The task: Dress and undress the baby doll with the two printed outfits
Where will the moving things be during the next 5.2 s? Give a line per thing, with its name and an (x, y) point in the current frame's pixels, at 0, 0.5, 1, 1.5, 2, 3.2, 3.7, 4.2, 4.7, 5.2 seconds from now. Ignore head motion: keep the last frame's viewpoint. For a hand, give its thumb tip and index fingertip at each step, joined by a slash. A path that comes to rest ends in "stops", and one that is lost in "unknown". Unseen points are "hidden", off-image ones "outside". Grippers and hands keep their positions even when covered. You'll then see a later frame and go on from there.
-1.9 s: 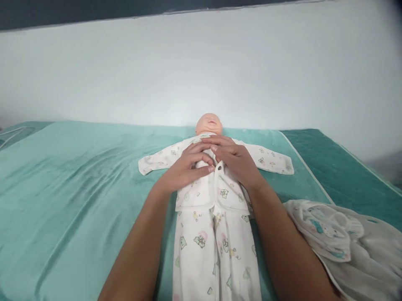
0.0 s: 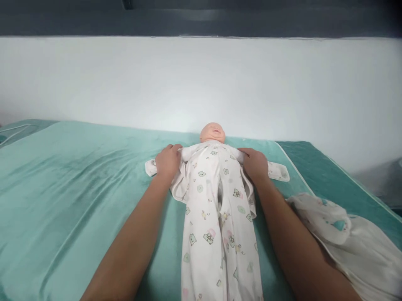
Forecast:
baby doll: (216, 169) (215, 175) (216, 177) (233, 178) (224, 180) (225, 171) (214, 165) (208, 162) (204, 163) (203, 161)
baby shirt with green and pink print: (181, 179) (181, 181) (180, 184) (189, 184) (186, 185) (253, 181) (254, 183) (251, 180) stops
left hand: (178, 153)/(184, 149) (176, 154)/(178, 150) (175, 155)/(178, 151) (168, 162)/(174, 154) (177, 159)/(180, 156) (240, 160)/(240, 159) (240, 165)/(242, 163) (229, 153)/(234, 148) (225, 151)/(228, 146) (225, 151)/(228, 146)
right hand: (247, 156)/(239, 151) (192, 155)/(191, 152) (183, 162)/(183, 158) (201, 153)/(202, 151) (188, 158)/(188, 154) (256, 158)/(252, 155) (257, 158)/(251, 155) (265, 160)/(261, 154) (267, 160)/(264, 154) (270, 163)/(267, 154)

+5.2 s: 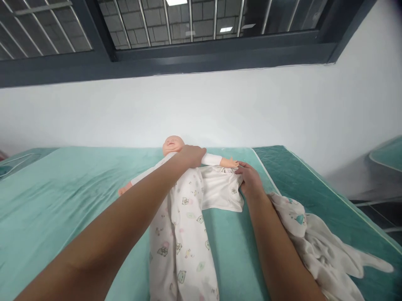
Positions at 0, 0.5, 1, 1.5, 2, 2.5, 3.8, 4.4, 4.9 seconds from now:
baby doll: (175, 176) (178, 178) (177, 181) (178, 185) stops
baby pants with green and pink print: (180, 237) (180, 237) (180, 237) (173, 239) (172, 242) (176, 248) (179, 237) (179, 243) (181, 250)
left hand: (198, 164)/(202, 159) (206, 168)/(208, 164) (164, 170)/(167, 165) (172, 175)/(170, 169) (172, 177)/(166, 181) (167, 180)/(163, 184) (169, 191)/(163, 183) (162, 198)/(155, 209) (168, 217)/(160, 212)
right hand: (238, 171)/(236, 163) (233, 174)/(228, 162) (218, 176)/(214, 161) (179, 171)/(187, 164) (180, 174)/(191, 183) (195, 177)/(210, 186) (194, 189)/(207, 193) (199, 189)/(205, 198) (193, 214)/(205, 209)

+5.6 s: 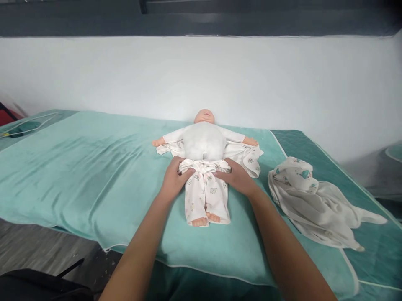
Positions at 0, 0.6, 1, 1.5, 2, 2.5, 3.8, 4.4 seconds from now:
baby pants with green and pink print: (206, 191) (207, 194) (208, 193) (207, 192) (208, 194) (211, 218) (187, 227) (158, 186)
left hand: (193, 168)/(189, 165) (205, 239)/(193, 179) (207, 219)/(198, 181) (205, 218)/(191, 172) (205, 218)/(199, 189) (195, 248)/(197, 228) (132, 181)/(132, 178) (148, 181)/(143, 177)
right hand: (214, 172)/(220, 170) (216, 177)/(222, 177) (216, 178)/(219, 177) (216, 220)/(216, 195) (214, 216)/(220, 204) (221, 247)/(219, 234) (183, 277)/(203, 262) (164, 190)/(169, 198)

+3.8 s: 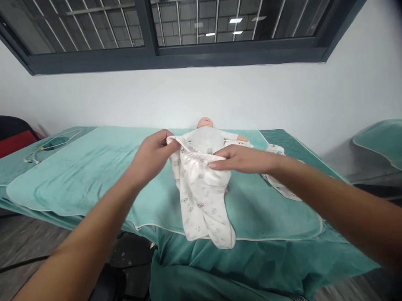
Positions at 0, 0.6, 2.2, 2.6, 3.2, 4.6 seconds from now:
baby doll: (207, 140) (207, 140) (176, 133) (149, 140) stops
baby shirt with green and pink print: (234, 143) (234, 143) (234, 143) (234, 143) (207, 153) (221, 147)
baby pants with green and pink print: (202, 191) (176, 174) (193, 187) (193, 187) (193, 187) (212, 159)
left hand: (182, 143)/(178, 146) (178, 157)/(173, 157) (165, 128)/(171, 136) (142, 137)/(147, 145) (172, 165)/(173, 163) (218, 169)/(217, 171)
right hand: (210, 168)/(216, 175) (186, 164)/(189, 172) (181, 114)/(187, 116) unknown

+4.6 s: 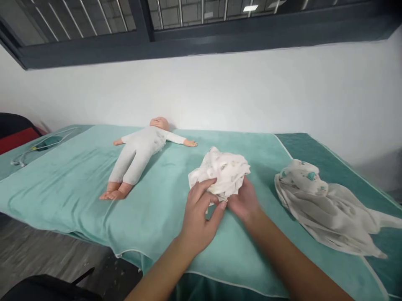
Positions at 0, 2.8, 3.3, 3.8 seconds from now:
white baby shirt with teal print: (333, 217) (333, 217) (333, 217) (338, 207)

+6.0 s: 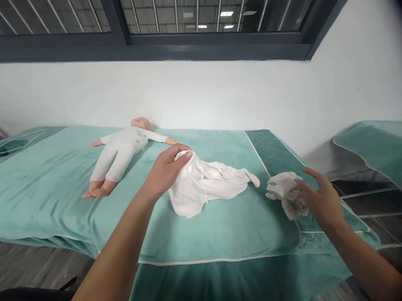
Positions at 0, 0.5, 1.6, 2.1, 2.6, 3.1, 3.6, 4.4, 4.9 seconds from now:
white baby shirt with teal print: (204, 182) (193, 195) (200, 180) (204, 173) (203, 179) (204, 177) (203, 164) (203, 162) (205, 162)
left hand: (193, 153)/(192, 158) (196, 155)/(196, 161) (137, 157)/(136, 151) (137, 162)/(137, 155) (174, 161)/(178, 154) (189, 157)/(185, 151) (190, 149)/(185, 142) (195, 156)/(190, 150) (195, 159)/(193, 155)
right hand: (297, 180)/(297, 170) (205, 165)/(199, 166) (240, 155)/(250, 158) (265, 150)/(262, 142) (225, 158)/(222, 150) (211, 161)/(218, 153) (210, 150)/(217, 140) (207, 163)/(208, 164) (232, 151)/(233, 154)

